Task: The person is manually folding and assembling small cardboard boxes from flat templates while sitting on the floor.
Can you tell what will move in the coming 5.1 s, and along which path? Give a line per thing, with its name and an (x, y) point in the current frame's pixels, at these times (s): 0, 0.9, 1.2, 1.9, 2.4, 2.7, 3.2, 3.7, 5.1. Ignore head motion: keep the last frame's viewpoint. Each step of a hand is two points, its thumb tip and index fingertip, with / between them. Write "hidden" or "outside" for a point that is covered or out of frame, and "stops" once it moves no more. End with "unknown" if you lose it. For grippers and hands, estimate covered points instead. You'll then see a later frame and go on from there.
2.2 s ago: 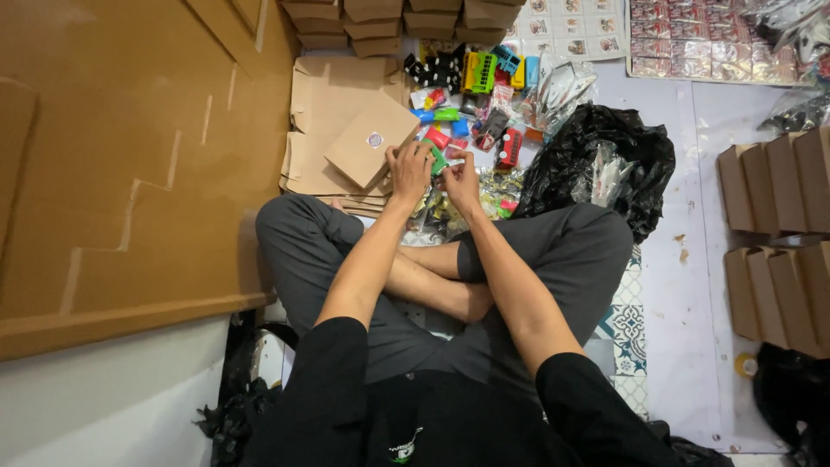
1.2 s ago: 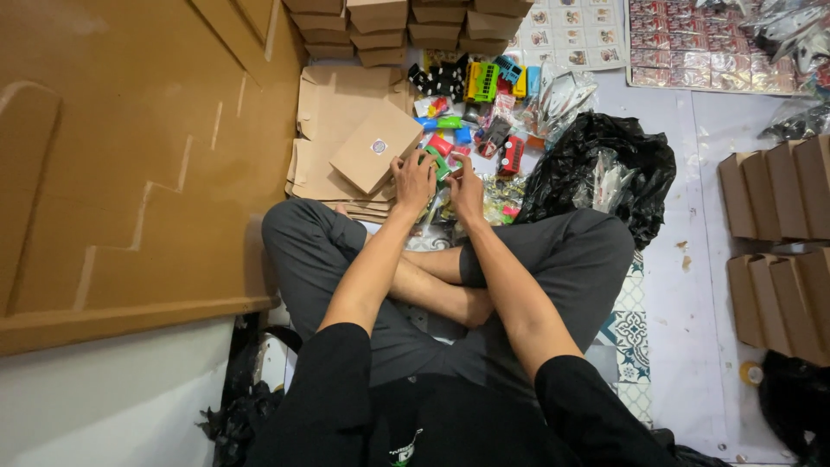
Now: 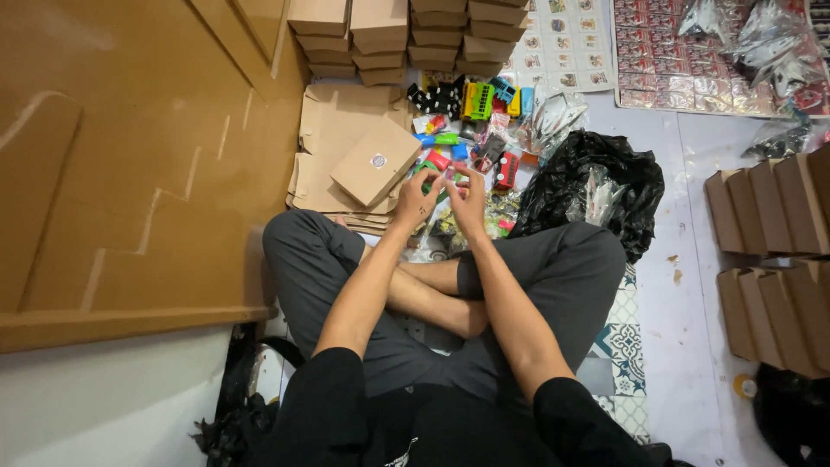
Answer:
closed brown cardboard box with round sticker: (376, 161) (376, 161) (377, 161) (415, 142) (469, 150) (476, 143) (482, 115) (491, 136) (495, 136)
left hand: (443, 179)/(442, 178) (387, 168)/(366, 155) (375, 181)/(332, 178) (392, 170)/(361, 164) (468, 203)/(439, 171) (463, 182)/(464, 165) (466, 154)/(458, 124) (479, 172)/(473, 149) (486, 176)/(490, 169)
right hand: (444, 181)/(454, 166) (476, 171)/(478, 171) (462, 174)/(463, 174) (446, 171)/(484, 155) (510, 147)/(551, 149) (520, 144)/(562, 142) (512, 152)/(514, 151) (502, 156)/(504, 155) (506, 156)/(509, 157)

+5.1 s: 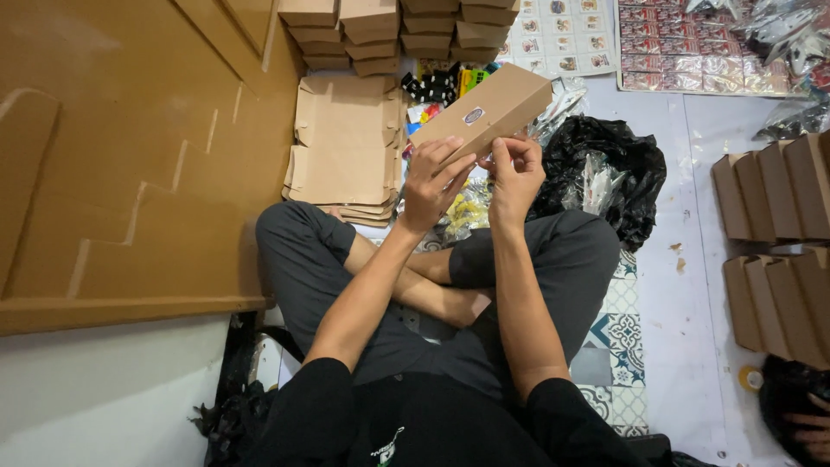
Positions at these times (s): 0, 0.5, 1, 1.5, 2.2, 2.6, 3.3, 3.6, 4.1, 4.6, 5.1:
closed brown cardboard box with round sticker: (482, 119) (444, 124) (445, 130) (352, 48) outside outside outside stops
brown cardboard box template with round sticker: (344, 141) (344, 141) (344, 141) (344, 141) (344, 141) (344, 141) (344, 141) (344, 141) (352, 127) (408, 139) (412, 145)
left hand: (474, 161)/(477, 154) (472, 169)/(458, 147) (470, 197)/(453, 149) (381, 122)/(370, 115) outside outside (401, 182)/(384, 150) (398, 183)/(392, 161) (395, 150)/(392, 153) (434, 149)/(434, 149) (368, 116)/(366, 118)
right hand: (495, 140)/(500, 142) (492, 132)/(489, 136) (500, 147)/(502, 144) (442, 128)/(456, 114) outside (339, 8)/outside (449, 164)/(441, 160) (446, 162)/(438, 156) (438, 159)/(430, 156) (450, 150)/(450, 149) (449, 158)/(456, 152)

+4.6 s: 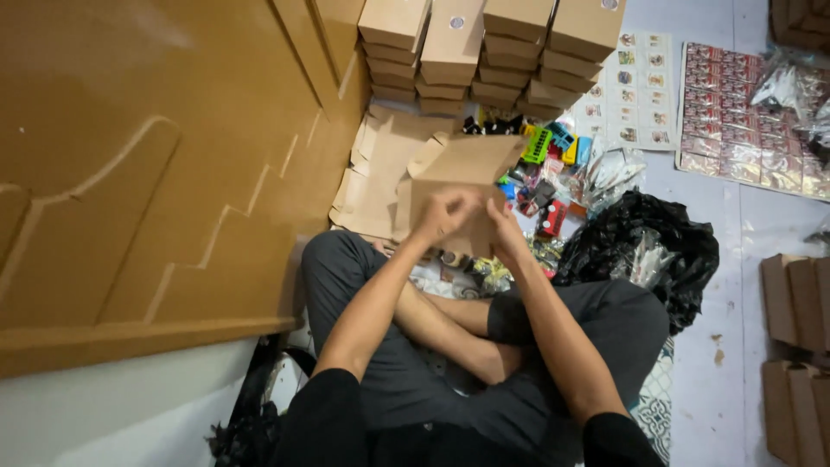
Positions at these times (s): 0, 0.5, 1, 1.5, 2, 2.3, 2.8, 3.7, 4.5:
brown cardboard box template with round sticker: (456, 188) (460, 196) (455, 195) (468, 190) (517, 181) (561, 165) (570, 139) (535, 156) (490, 152)
flat brown cardboard box template: hidden hidden hidden hidden (425, 163) (396, 182) stops
left hand: (480, 202)/(479, 201) (420, 156)/(416, 156) (416, 165)/(414, 152) (409, 161)/(411, 150) (380, 149)/(372, 143) (394, 162)/(382, 149) (467, 221)/(450, 190) (456, 178)/(454, 169) (422, 163)/(423, 180)
right hand: (491, 200)/(490, 197) (490, 208)/(497, 202) (483, 212)/(502, 208) (516, 191)/(522, 194) (585, 190)/(587, 184) (625, 186)/(637, 191) (590, 181)/(606, 173) (521, 205)/(538, 198) (476, 217)/(498, 191)

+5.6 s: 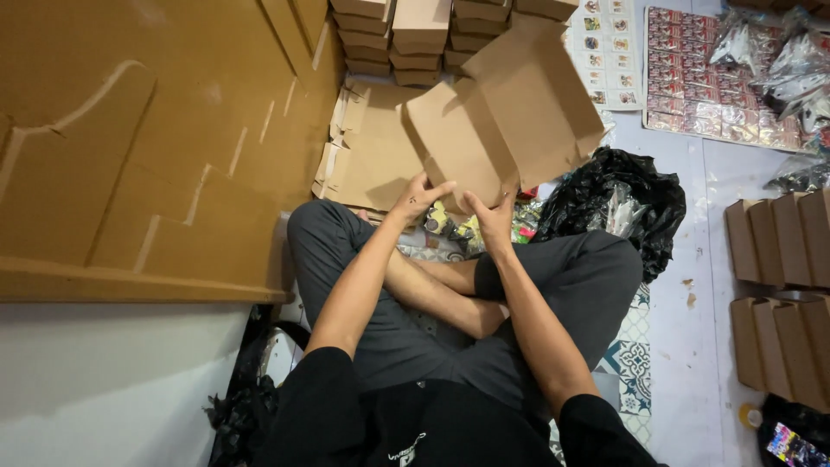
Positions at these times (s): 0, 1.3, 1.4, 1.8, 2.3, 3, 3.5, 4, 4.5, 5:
brown cardboard box template with round sticker: (499, 123) (435, 140) (438, 142) (433, 156) (446, 153) (441, 164) (447, 161) (471, 166) (472, 152) (469, 148)
left hand: (454, 186)/(447, 177) (454, 179)/(447, 177) (453, 181)/(445, 178) (408, 150)/(402, 164) (387, 144)/(383, 144) (392, 139)/(385, 142) (447, 167)/(435, 172) (457, 186)/(442, 187) (424, 160)/(396, 147) (413, 152)/(404, 146)
right hand: (467, 192)/(508, 167) (464, 192)/(480, 186) (463, 195)/(479, 186) (459, 194)/(473, 179) (482, 189)/(482, 188) (468, 195)/(472, 189) (459, 202)/(476, 187) (508, 184)/(510, 179) (476, 193)/(487, 190) (476, 190)/(487, 186)

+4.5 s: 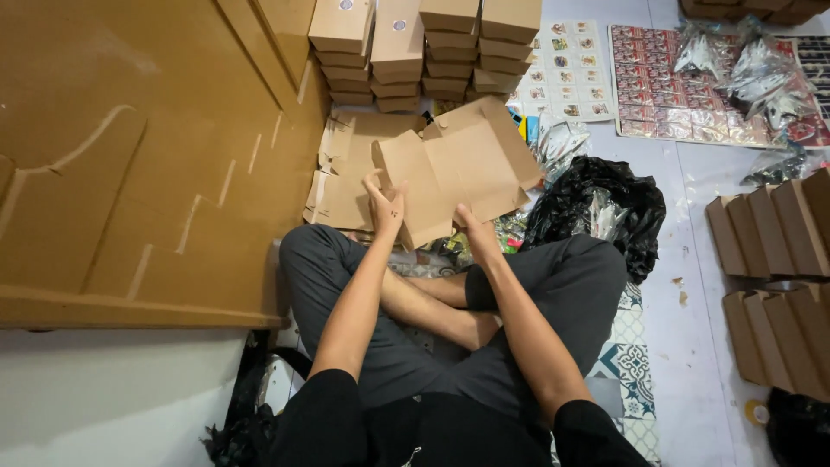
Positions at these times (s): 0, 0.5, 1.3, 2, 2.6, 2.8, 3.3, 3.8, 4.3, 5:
brown cardboard box template with round sticker: (451, 169) (448, 166) (434, 167) (435, 183) (416, 171) (413, 175) (429, 188) (447, 222) (437, 262) (449, 262)
left hand: (405, 179)/(378, 170) (395, 172)/(386, 168) (418, 182)/(383, 169) (425, 199)/(416, 180) (405, 175)/(395, 179) (407, 177)/(402, 178) (432, 188)/(420, 180) (445, 214)/(439, 208) (428, 203)/(429, 200) (435, 199)/(432, 199)
right hand: (459, 208)/(470, 204) (458, 205)/(470, 200) (443, 216)/(443, 211) (453, 206)/(455, 205) (448, 208)/(472, 188) (451, 200)/(456, 190) (446, 206)/(453, 192) (467, 196)/(466, 201) (445, 211)/(458, 216) (468, 200)/(460, 201)

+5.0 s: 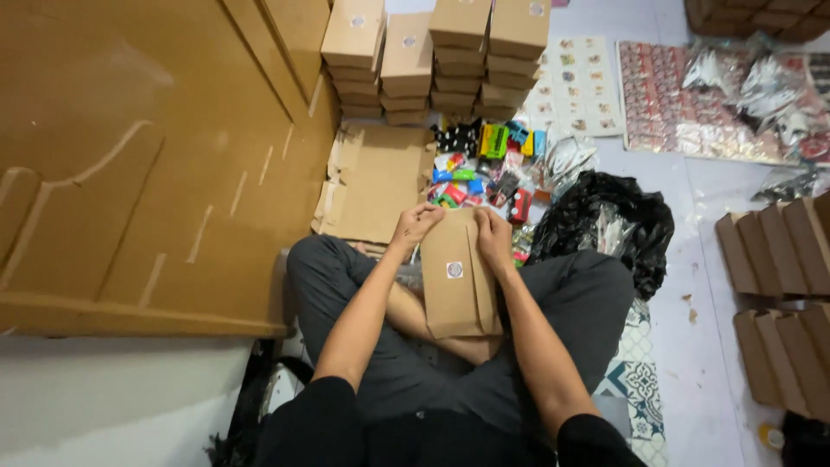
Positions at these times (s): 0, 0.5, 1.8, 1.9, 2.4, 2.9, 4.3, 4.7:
brown cardboard box template with round sticker: (459, 272) (433, 229) (453, 205) (451, 201) (466, 196) (454, 200) (442, 200) (448, 208)
left hand: (446, 211)/(443, 210) (410, 189)/(385, 189) (420, 193)/(416, 180) (396, 195)/(406, 190) (422, 199)/(427, 187) (455, 211)/(423, 180) (423, 206)/(393, 175) (442, 212)/(430, 204)
right hand: (479, 211)/(471, 213) (457, 227)/(457, 224) (482, 221)/(487, 210) (484, 218)/(489, 206) (489, 212)/(494, 198) (474, 220)/(473, 201) (481, 217)/(488, 196) (460, 224)/(480, 193)

